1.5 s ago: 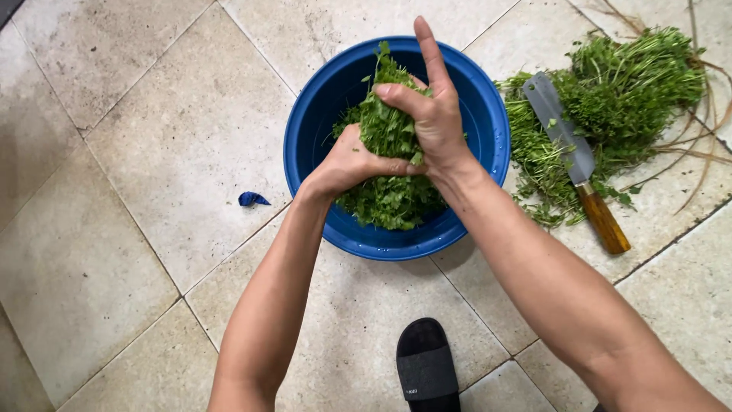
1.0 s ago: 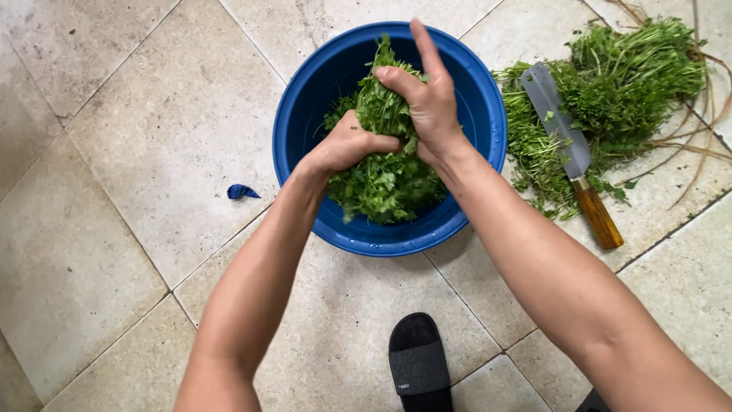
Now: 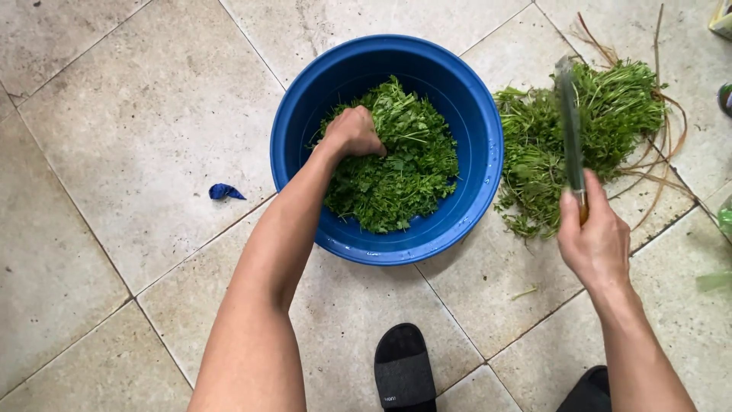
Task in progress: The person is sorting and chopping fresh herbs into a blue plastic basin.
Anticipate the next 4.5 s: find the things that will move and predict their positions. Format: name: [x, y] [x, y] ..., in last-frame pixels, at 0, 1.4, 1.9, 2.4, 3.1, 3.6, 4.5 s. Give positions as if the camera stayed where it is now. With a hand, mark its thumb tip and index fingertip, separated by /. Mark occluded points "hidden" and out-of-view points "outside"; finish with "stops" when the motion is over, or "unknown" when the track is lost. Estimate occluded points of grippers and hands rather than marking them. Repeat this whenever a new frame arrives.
cleaver knife with wooden handle: [574, 160] [411, 160] [412, 168] [463, 106] [472, 97] stops
bunch of leafy green herbs: [391, 124] [385, 120] [351, 128] [373, 148] [376, 151] [386, 149] [397, 142]
left hand: [383, 153]/[367, 138] [379, 156]/[364, 142] [368, 140]/[360, 122] [369, 110]/[378, 109] [386, 110]/[393, 107] [365, 112]/[375, 112] [417, 170]/[354, 54]
right hand: [566, 196]/[590, 171] [413, 179]/[419, 172] [423, 190]/[426, 173] [460, 135]/[460, 105] [387, 149]/[385, 140] [539, 110]/[541, 97] [373, 127]/[397, 58]

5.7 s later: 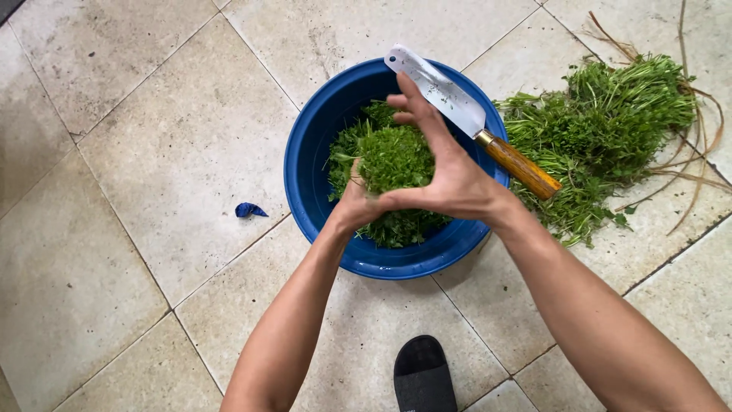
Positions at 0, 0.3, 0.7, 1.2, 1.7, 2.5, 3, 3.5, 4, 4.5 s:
bunch of leafy green herbs: [392, 160] [392, 167] [393, 173] [393, 171] [399, 172] [391, 169] [353, 173] [338, 184] stops
left hand: [406, 194]/[392, 155] [400, 185]/[403, 168] [401, 189]/[404, 170] [400, 190]/[402, 170] [403, 194]/[406, 170] [397, 188]/[399, 173] [369, 198]/[367, 181] [359, 206]/[353, 187] stops
right hand: [384, 194]/[404, 75] [418, 143]/[414, 135] [423, 162]/[416, 151] [430, 158]/[419, 150] [430, 169]/[421, 154] [456, 140]/[441, 124] [426, 186]/[454, 134] [377, 209]/[393, 153] [413, 161]/[428, 143] [417, 177]/[423, 162]

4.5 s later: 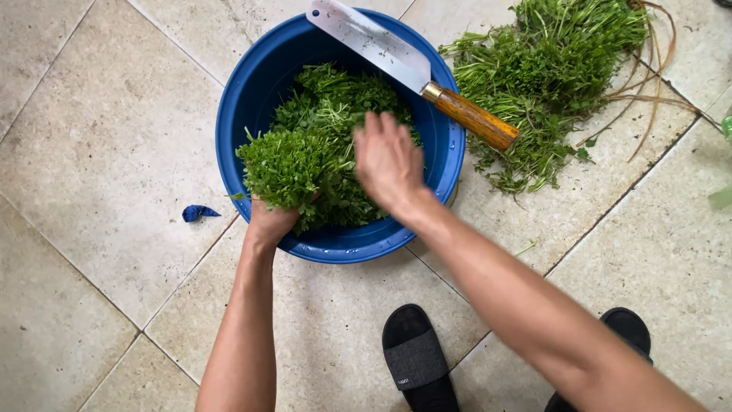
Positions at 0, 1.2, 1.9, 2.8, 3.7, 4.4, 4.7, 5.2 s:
cleaver knife with wooden handle: [412, 73] [412, 73] [406, 86] [358, 157] [367, 156] [382, 101] [401, 76] [398, 75]
bunch of leafy green herbs: [286, 168] [293, 164] [314, 106] [339, 111] [340, 113] [290, 147] [311, 147] [339, 138]
left hand: [317, 191]/[308, 172] [316, 185]/[309, 167] [318, 139]/[302, 121] [347, 138]/[332, 126] [343, 142]/[326, 132] [309, 162]/[306, 142] [329, 163]/[323, 139] [357, 162]/[319, 72]
right hand: [370, 147]/[375, 129] [460, 99]/[456, 65] [430, 115]/[424, 66] [382, 171]/[381, 146] [379, 171]/[382, 158] [404, 137]/[400, 110] [424, 112]/[417, 79] [338, 143]/[349, 90]

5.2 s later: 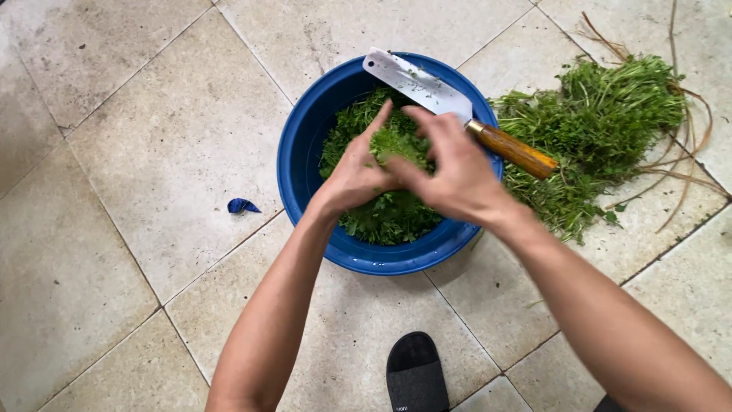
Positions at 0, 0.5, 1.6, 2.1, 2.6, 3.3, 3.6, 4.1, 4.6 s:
cleaver knife with wooden handle: [457, 110] [457, 110] [445, 115] [404, 173] [416, 184] [453, 183] [477, 181] [531, 173] [488, 160]
bunch of leafy green herbs: [395, 154] [385, 155] [385, 146] [387, 149] [388, 150] [365, 162] hidden hidden hidden
left hand: [404, 179]/[390, 96] [400, 190]/[402, 173] [387, 175]/[376, 170] [388, 175]/[382, 169] [387, 175]/[379, 172] [378, 189]/[349, 185] [372, 150]/[352, 134] [352, 195]/[340, 185] [369, 166]/[368, 167]
right hand: [394, 157]/[411, 116] [372, 132]/[389, 134] [463, 150]/[461, 118] [417, 196]/[416, 175] [420, 200]/[423, 189] [466, 206]/[463, 176] [484, 196]/[474, 191] [536, 186]/[524, 189] [480, 199]/[487, 154]

